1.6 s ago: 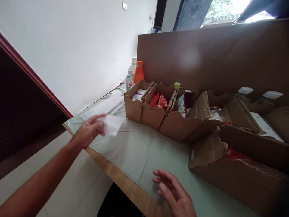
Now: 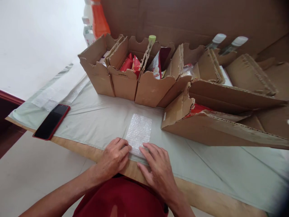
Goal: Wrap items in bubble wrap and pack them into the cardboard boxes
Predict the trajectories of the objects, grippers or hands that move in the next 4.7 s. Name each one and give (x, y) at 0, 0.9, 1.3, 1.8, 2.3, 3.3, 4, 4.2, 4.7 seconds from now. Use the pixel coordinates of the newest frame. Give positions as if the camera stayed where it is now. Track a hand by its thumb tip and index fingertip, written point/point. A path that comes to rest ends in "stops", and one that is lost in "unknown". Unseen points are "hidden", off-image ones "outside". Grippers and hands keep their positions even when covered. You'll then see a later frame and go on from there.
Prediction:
bubble wrap sheet: (139, 134) (145, 143) (145, 145) (146, 145) (145, 142) outside (187, 123) (190, 122) hidden
cardboard box with red snack packets: (226, 119) (226, 119) (226, 119) (226, 119) (226, 119) (226, 119) (225, 130) (225, 129) (208, 122)
left hand: (125, 150)/(131, 151) (127, 147)/(135, 139) (129, 149)/(138, 140) (131, 151)/(139, 149) (133, 145)/(132, 136) (184, 129)/(215, 110) (181, 132)/(197, 136) (182, 131)/(201, 132) (185, 132)/(179, 110)
right hand: (142, 157)/(138, 149) (145, 159)/(145, 151) (146, 159)/(146, 156) (150, 159)/(146, 153) (153, 151)/(150, 145) outside (192, 123)/(186, 125) (195, 119)/(186, 120) (246, 148)/(239, 140)

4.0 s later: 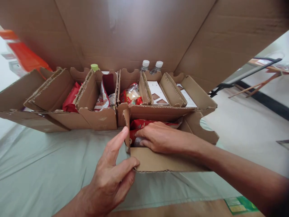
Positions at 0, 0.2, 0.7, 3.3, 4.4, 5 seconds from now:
bubble wrap sheet: (139, 142) (140, 142) hidden (261, 194) hidden hidden
cardboard box with red snack packets: (167, 140) (166, 140) (160, 134) outside (284, 125) (284, 125)
cardboard box with white carton: (192, 95) (192, 95) (192, 95) (192, 95) (192, 95) (215, 138)
left hand: (126, 162)/(138, 164) (127, 160)/(139, 160) (138, 153)/(129, 131) (179, 205)/(194, 185) (158, 210)/(169, 200) (152, 196)/(162, 186)
right hand: (142, 141)/(139, 144) (143, 138)/(137, 140) (184, 151)/(182, 142) outside/(244, 183) (220, 133)/(217, 125) (223, 168)/(214, 165)

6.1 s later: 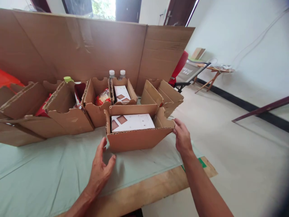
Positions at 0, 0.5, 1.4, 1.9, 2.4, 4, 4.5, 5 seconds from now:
cardboard box with white carton: (138, 128) (141, 128) (150, 125) (151, 126) (151, 126) hidden hidden (155, 139)
left hand: (112, 154)/(105, 138) (114, 155)/(110, 141) (126, 146)/(122, 132) (128, 147)/(122, 132) (127, 147)/(123, 134) (103, 156)/(104, 144) (92, 148)/(96, 144) (123, 157)/(121, 134)
right hand: (173, 122)/(172, 117) (166, 119)/(168, 114) (180, 130)/(167, 124) unknown

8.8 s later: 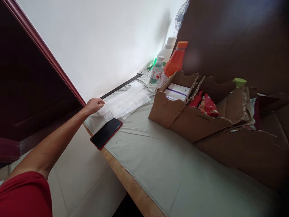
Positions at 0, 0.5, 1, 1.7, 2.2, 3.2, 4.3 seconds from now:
bubble wrap sheet: (115, 104) (110, 101) (145, 134) outside outside outside outside
left hand: (106, 104)/(104, 104) (104, 95)/(102, 96) (155, 170)/(165, 172) outside unknown

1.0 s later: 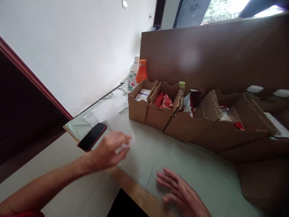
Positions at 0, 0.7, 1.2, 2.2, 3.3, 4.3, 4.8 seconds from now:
bubble wrap sheet: (118, 124) (195, 212) (209, 214) (208, 204) (204, 196) (195, 212) outside
left hand: (127, 147)/(133, 146) outside outside outside (182, 199)/(185, 189) outside/(191, 210) outside
right hand: (177, 179)/(162, 171) (221, 206)/(214, 194) outside/(228, 192) outside outside outside outside

